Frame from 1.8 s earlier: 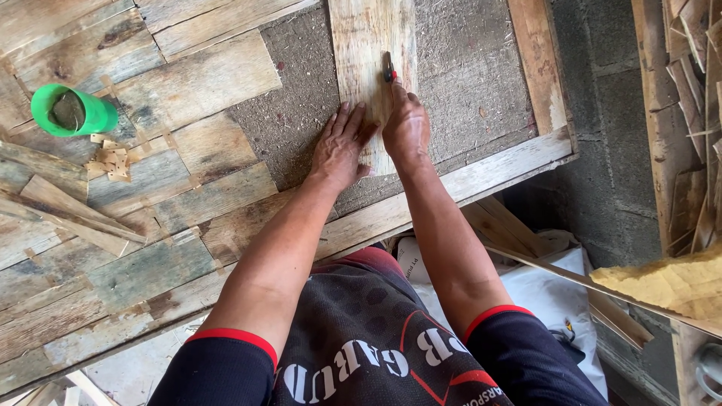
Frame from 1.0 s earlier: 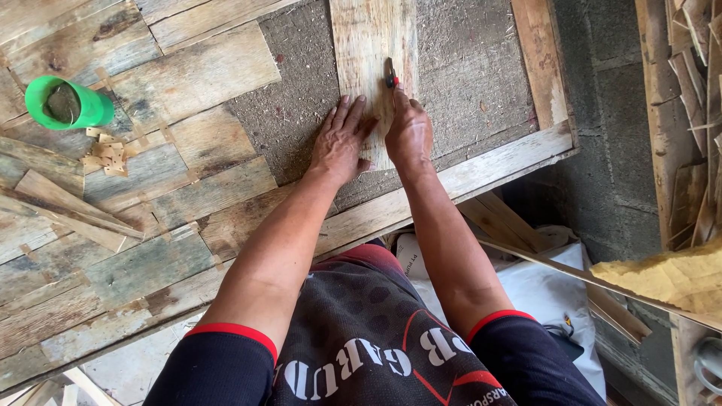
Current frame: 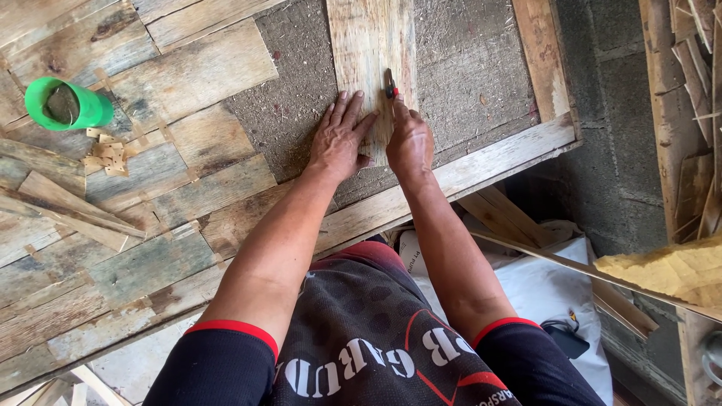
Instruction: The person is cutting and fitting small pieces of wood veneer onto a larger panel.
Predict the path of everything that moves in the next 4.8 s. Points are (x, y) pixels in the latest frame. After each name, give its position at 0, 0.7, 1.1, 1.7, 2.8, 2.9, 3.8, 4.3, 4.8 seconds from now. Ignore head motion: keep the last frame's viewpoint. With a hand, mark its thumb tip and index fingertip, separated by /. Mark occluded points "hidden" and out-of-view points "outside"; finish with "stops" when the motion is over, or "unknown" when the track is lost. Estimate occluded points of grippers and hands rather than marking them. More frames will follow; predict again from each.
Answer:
red utility knife: (391, 88) (393, 104) (393, 113) (392, 128) (392, 134) (393, 136) (396, 160) (395, 169) (397, 182)
wide pale veneer piece: (364, 68) (364, 69) (365, 71) (364, 72) (364, 80) stops
left hand: (366, 165)/(376, 111) (343, 151)/(374, 110) (348, 152)/(374, 108) (359, 163)/(373, 107) (360, 151)/(384, 124) (355, 151)/(384, 123) (356, 153)/(386, 122) (355, 153)/(395, 132) (353, 153)/(395, 131)
right hand: (412, 128)/(400, 97) (412, 146)/(401, 113) (411, 153)/(403, 119) (412, 171)/(403, 136) (411, 169)/(401, 138) (412, 172)/(401, 140) (410, 199)/(403, 164) (410, 206)/(403, 172) (412, 220)/(406, 183)

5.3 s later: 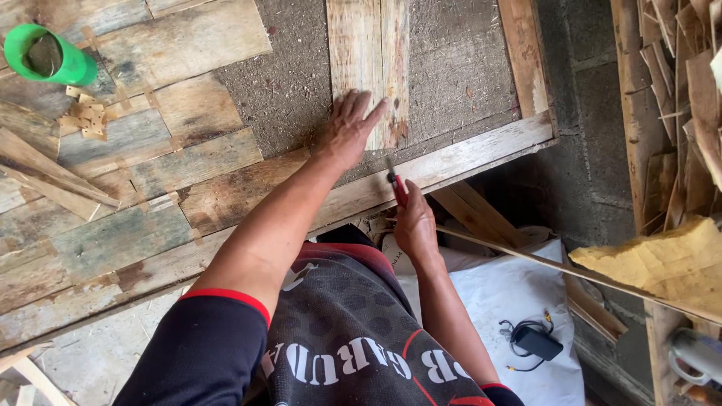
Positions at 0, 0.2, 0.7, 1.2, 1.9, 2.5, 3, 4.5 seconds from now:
red utility knife: (396, 184) (416, 153) (412, 101) (425, 104) (354, 152) (382, 131) (404, 123) (430, 76)
wide pale veneer piece: (355, 59) (358, 57) (356, 54) (341, 58) (310, 60) (332, 55) (332, 55) (329, 88)
narrow veneer strip with dark knots: (395, 59) (395, 59) (390, 42) (413, 32) (286, 60) (61, 254) (84, 270) (92, 258)
left hand: (348, 131)/(387, 100) (340, 131)/(347, 105) (338, 136)/(327, 118) (341, 133)/(339, 132) (306, 129)/(316, 146) (108, 251)/(116, 253) (107, 269)/(104, 275) (275, 96)/(264, 92)
right hand: (405, 205)/(408, 181) (412, 175)/(419, 160) (407, 122)/(417, 114) (409, 124)/(411, 128) (345, 167)/(347, 163) (370, 158)/(385, 148) (383, 146)/(403, 145) (436, 96)/(449, 93)

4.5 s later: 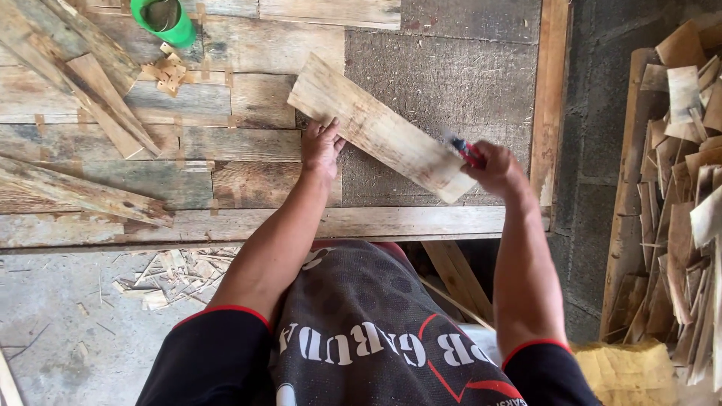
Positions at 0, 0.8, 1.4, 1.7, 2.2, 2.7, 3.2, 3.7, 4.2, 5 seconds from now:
red utility knife: (466, 151) (413, 111) (407, 108) (407, 107) (405, 106) (404, 104) (407, 109) (405, 110) (405, 118) (406, 123)
wide pale veneer piece: (382, 129) (399, 110) (399, 112) (399, 112) (397, 112) (396, 110) stops
left hand: (338, 118)/(328, 110) (357, 132)/(357, 137) (373, 138)/(381, 126) (371, 138)/(382, 124) (377, 118)/(396, 97) (386, 118)/(401, 94) (381, 123)/(401, 91) (379, 119)/(402, 92) (373, 118)/(402, 90) (375, 115)/(402, 88)
right hand: (465, 168)/(476, 170) (417, 142)/(423, 109) (402, 139)/(416, 105) (405, 141)/(417, 106) (400, 136)/(413, 109) (413, 143)/(413, 106) (413, 145)/(413, 111) (410, 142)/(410, 112) (412, 153)/(410, 122) (416, 159)/(414, 126)

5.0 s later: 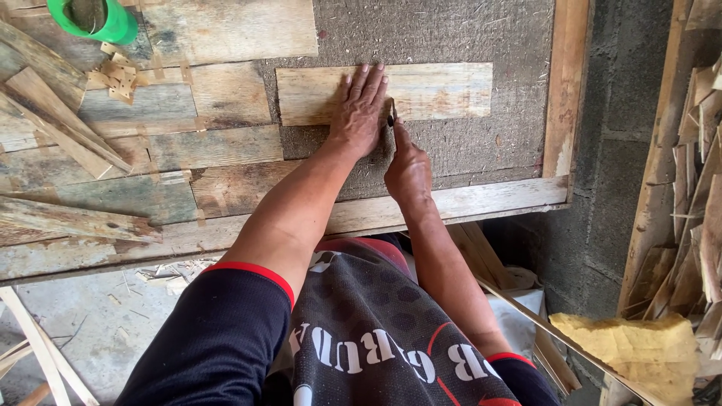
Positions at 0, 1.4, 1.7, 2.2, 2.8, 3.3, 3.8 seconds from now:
red utility knife: (393, 117) (394, 140) (400, 159) (393, 82) (391, 82) (393, 87) (393, 100)
left hand: (357, 110)/(385, 73) (382, 116)/(384, 70) (379, 115)/(384, 72) (376, 104)/(381, 68) (383, 94)/(382, 63) (372, 104)/(382, 65) (372, 104)/(386, 70)
right hand: (407, 157)/(402, 119) (409, 182)/(401, 141) (411, 182)/(405, 152) (398, 107)/(397, 71) (397, 110)/(399, 76) (405, 118)/(400, 84) (408, 130)/(399, 99)

